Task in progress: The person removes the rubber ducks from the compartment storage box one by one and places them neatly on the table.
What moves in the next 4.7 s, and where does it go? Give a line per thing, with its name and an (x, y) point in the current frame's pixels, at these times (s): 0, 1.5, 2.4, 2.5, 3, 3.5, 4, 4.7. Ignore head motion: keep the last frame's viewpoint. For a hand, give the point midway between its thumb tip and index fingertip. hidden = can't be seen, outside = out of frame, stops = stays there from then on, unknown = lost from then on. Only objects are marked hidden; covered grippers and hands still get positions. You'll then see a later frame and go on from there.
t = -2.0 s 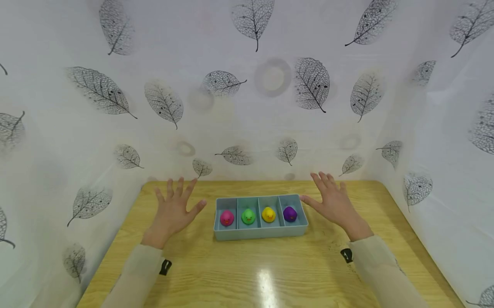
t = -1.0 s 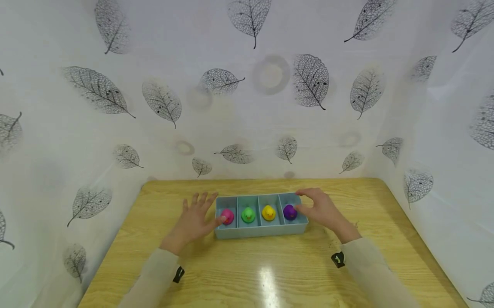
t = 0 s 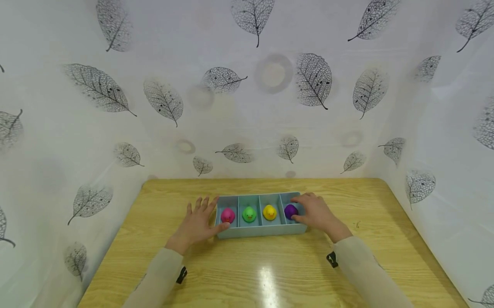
purple rubber duck: (291, 211) (291, 211) (293, 206) (293, 205) (303, 199) (315, 198) (325, 202) (331, 207)
right hand: (292, 210) (290, 212) (293, 207) (293, 207) (303, 200) (315, 199) (325, 202) (329, 207)

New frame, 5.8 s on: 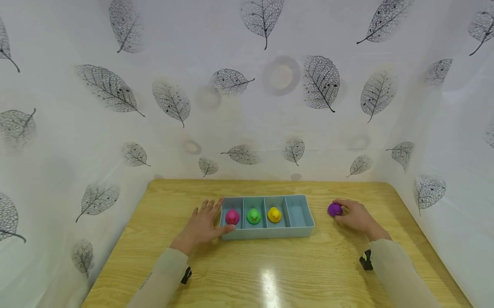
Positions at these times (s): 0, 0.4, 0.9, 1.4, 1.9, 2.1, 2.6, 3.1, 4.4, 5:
right hand: (335, 211) (334, 212) (333, 213) (330, 205) (308, 198) (300, 199) (287, 204) (281, 208) (274, 213) (273, 213)

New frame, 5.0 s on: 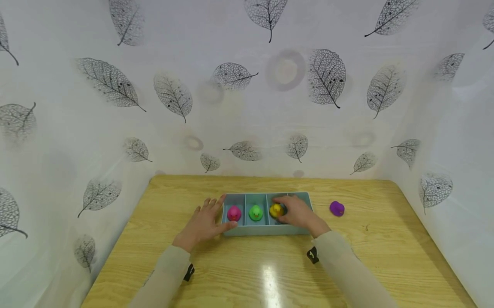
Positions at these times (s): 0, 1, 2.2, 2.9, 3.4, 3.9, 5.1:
yellow rubber duck: (276, 210) (276, 210) (279, 208) (286, 203) (297, 201) (314, 197) (350, 198)
right hand: (275, 210) (275, 211) (278, 209) (285, 204) (297, 201) (312, 198) (349, 198)

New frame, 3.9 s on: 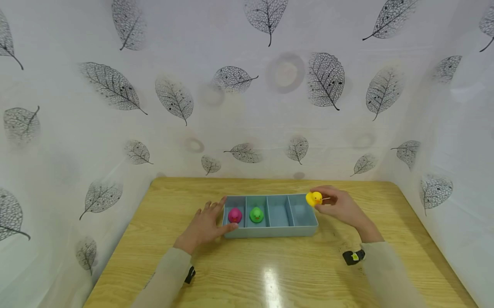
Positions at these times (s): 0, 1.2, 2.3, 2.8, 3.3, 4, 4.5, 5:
yellow rubber duck: (314, 198) (350, 200) (357, 209) (354, 211) (354, 211) stops
right hand: (313, 200) (349, 200) (357, 210) stops

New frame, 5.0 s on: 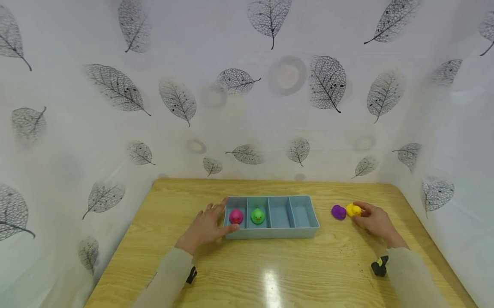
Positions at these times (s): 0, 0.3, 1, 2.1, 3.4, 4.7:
right hand: (354, 211) (355, 212) (353, 195) (300, 194) (267, 205) (258, 214)

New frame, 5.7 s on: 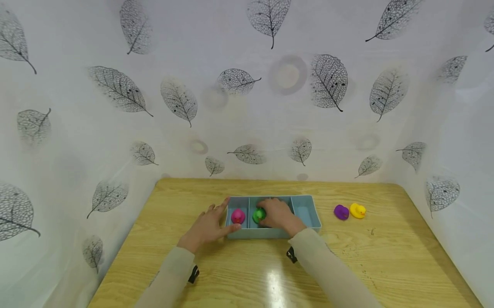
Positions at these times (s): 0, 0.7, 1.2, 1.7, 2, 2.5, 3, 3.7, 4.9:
green rubber duck: (259, 216) (259, 215) (263, 208) (269, 203) (275, 200) (293, 198) (311, 197) (332, 196) (368, 199)
right hand: (257, 216) (257, 216) (261, 209) (267, 204) (273, 200) (291, 199) (309, 197) (330, 195) (366, 198)

